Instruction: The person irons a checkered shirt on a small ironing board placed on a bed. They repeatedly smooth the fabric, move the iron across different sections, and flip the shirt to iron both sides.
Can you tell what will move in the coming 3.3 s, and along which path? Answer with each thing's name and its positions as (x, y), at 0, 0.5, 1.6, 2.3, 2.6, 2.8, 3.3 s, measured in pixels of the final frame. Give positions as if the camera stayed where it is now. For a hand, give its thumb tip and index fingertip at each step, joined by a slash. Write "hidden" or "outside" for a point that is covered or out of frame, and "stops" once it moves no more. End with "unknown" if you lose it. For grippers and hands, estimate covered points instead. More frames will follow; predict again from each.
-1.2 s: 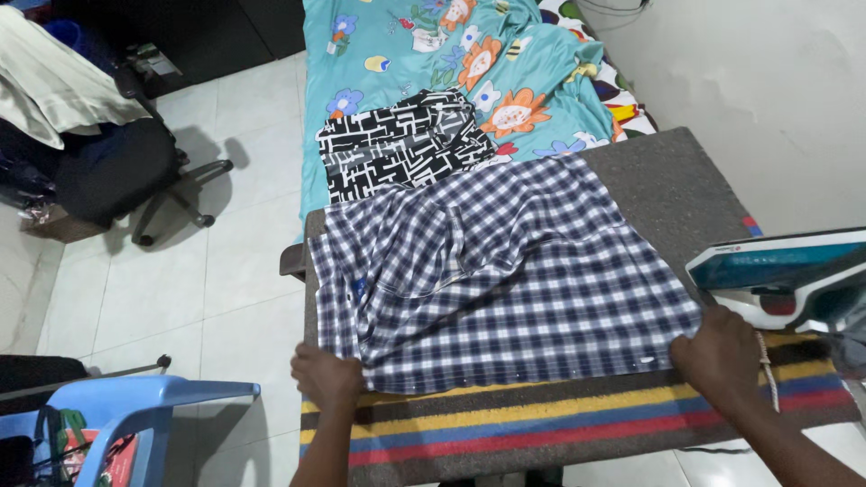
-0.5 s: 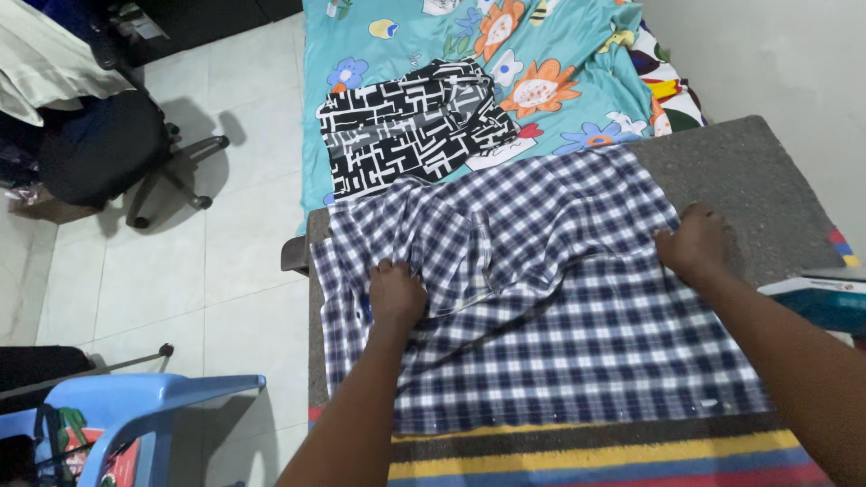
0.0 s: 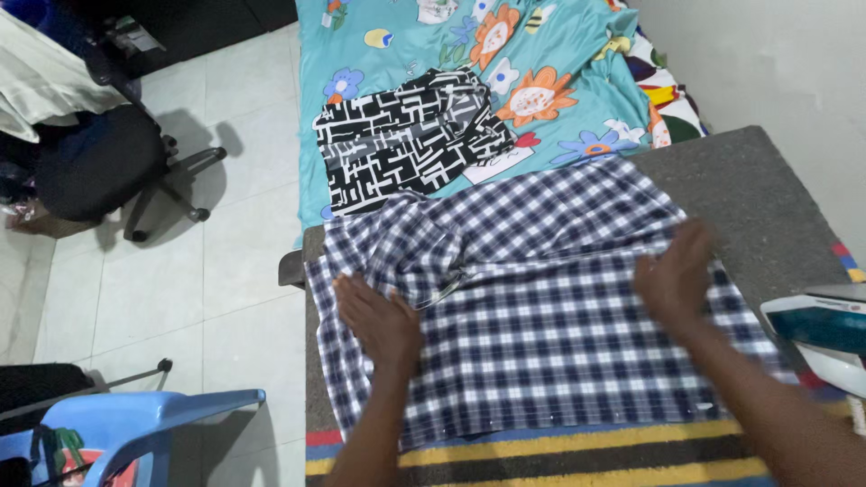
teal and white steam iron: (825, 335) (825, 335) (848, 288) (604, 357) (560, 356) (547, 357) (515, 358)
left hand: (390, 287)/(353, 270) (492, 348)/(453, 317) (407, 389)/(390, 363) (402, 413)/(379, 323) (394, 415)/(378, 322) stops
right hand: (644, 259)/(694, 223) (627, 322)/(651, 283) (820, 340)/(848, 340) (570, 359)/(611, 342) (531, 370)/(572, 343) (515, 376)/(555, 346) (482, 372)/(524, 352)

